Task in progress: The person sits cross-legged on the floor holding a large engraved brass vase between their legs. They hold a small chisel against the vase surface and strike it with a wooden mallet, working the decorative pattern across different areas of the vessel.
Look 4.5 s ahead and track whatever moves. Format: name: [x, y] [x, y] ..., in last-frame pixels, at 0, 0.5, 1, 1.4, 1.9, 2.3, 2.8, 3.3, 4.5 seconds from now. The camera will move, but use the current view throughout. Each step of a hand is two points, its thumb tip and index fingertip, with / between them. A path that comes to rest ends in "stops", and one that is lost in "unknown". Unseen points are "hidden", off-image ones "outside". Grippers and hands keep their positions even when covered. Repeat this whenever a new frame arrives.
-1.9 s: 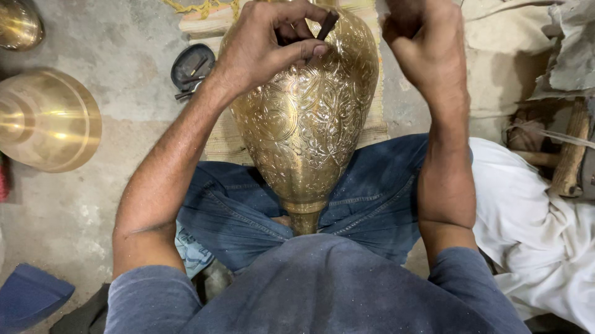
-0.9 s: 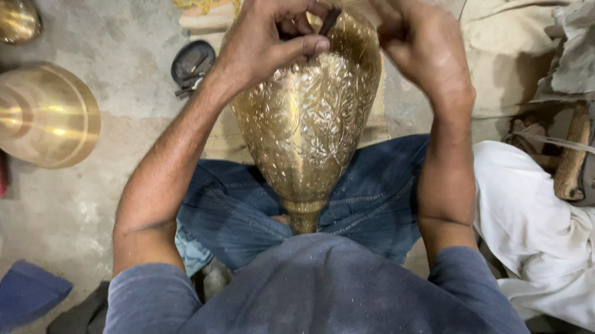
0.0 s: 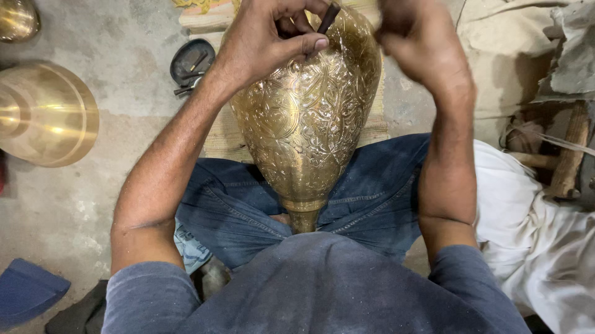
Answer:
small dark metal chisel: [326, 23] [326, 24] [323, 25] [196, 113] [251, 133] [273, 142] [268, 137] [251, 39] [206, 70]
wooden mallet stick: [396, 13] [372, 12] [375, 13] [359, 29] [335, 10] [352, 16] [348, 10] [354, 23] [392, 71]
left hand: [323, 39]/[325, 13] [321, 39]/[322, 15] [317, 32]/[317, 6] [202, 107]/[191, 102] [254, 136]/[246, 125] [275, 145]/[270, 132] [271, 139]/[264, 122] [250, 40]/[242, 24] [214, 63]/[206, 53]
right hand: [386, 32]/[397, 10] [391, 32]/[396, 13] [404, 36]/[403, 20] [339, 67]/[371, 27] [310, 59]/outside [312, 57]/outside [323, 61]/outside [332, 81]/[352, 16] [383, 59]/[379, 50]

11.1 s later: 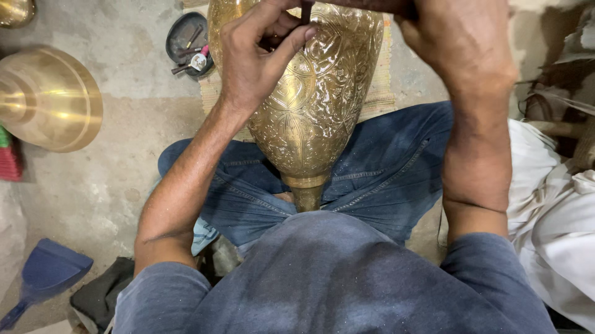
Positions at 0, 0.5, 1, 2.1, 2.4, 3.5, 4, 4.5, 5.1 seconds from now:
small dark metal chisel: [306, 16] [308, 13] [308, 18] [313, 14] [314, 17] [319, 17] [321, 18] [323, 19] [325, 23]
wooden mallet stick: hidden hidden [363, 8] [419, 14] [373, 14] [405, 16] [418, 25] [432, 24] [378, 33]
left hand: [308, 30]/[302, 2] [310, 31]/outside [309, 32]/outside [312, 33]/[310, 0] [314, 34]/[311, 2] [315, 37]/[317, 3] [316, 39]/[321, 7] [316, 39]/[324, 7] [316, 42]/[324, 13]

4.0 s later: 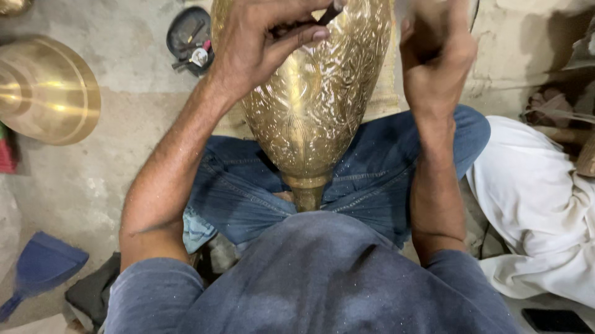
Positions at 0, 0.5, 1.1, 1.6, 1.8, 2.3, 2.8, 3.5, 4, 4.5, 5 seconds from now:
small dark metal chisel: [327, 16] [329, 17] [331, 21] [332, 24] [332, 25] [334, 27] [338, 25] [309, 4] [313, 4] stops
wooden mallet stick: [426, 26] [440, 25] [384, 33] [389, 33] [387, 37] [388, 41] [398, 44] [385, 20] [420, 21] [440, 10] [450, 13]
left hand: [321, 38]/[328, 5] [322, 38]/[331, 5] [322, 40]/[331, 11] [322, 42]/[332, 12] [321, 41]/[335, 13] [326, 42]/[339, 14] [331, 42]/[348, 9] [315, 17]/[306, 8] [313, 22]/outside [312, 25]/outside [315, 23]/outside
right hand: [414, 35]/[429, 15] [414, 29]/[427, 21] [413, 38]/[422, 26] [413, 50]/[428, 33] [413, 50]/[420, 38] [414, 48]/[425, 41] [420, 53]/[426, 50] [414, 44]/[417, 17] outside [422, 18]/[425, 5] [427, 12]/[430, 3]

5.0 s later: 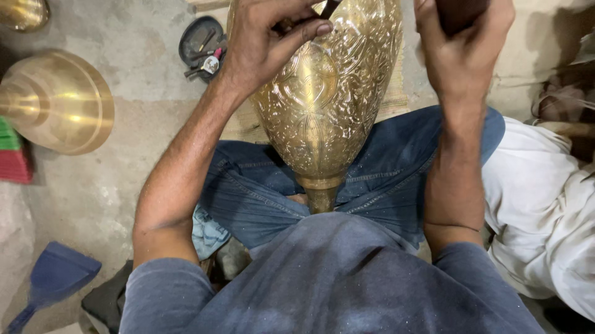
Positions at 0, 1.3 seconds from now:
wooden mallet stick: [459, 13] [433, 23]
left hand: [327, 27]/[327, 3] [330, 33]/[328, 17]
right hand: [436, 13]/[440, 4] [421, 24]/outside

